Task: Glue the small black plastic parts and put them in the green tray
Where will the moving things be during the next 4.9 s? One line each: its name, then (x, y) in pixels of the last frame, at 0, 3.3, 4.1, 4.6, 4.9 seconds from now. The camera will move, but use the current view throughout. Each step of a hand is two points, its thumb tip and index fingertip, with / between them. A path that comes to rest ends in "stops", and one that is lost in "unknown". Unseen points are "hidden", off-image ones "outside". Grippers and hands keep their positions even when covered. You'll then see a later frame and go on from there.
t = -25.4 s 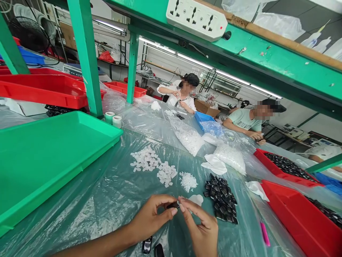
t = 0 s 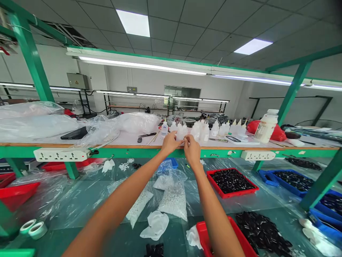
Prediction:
left hand: (184, 138)/(179, 135) outside outside outside outside
right hand: (187, 140)/(184, 137) outside outside outside outside

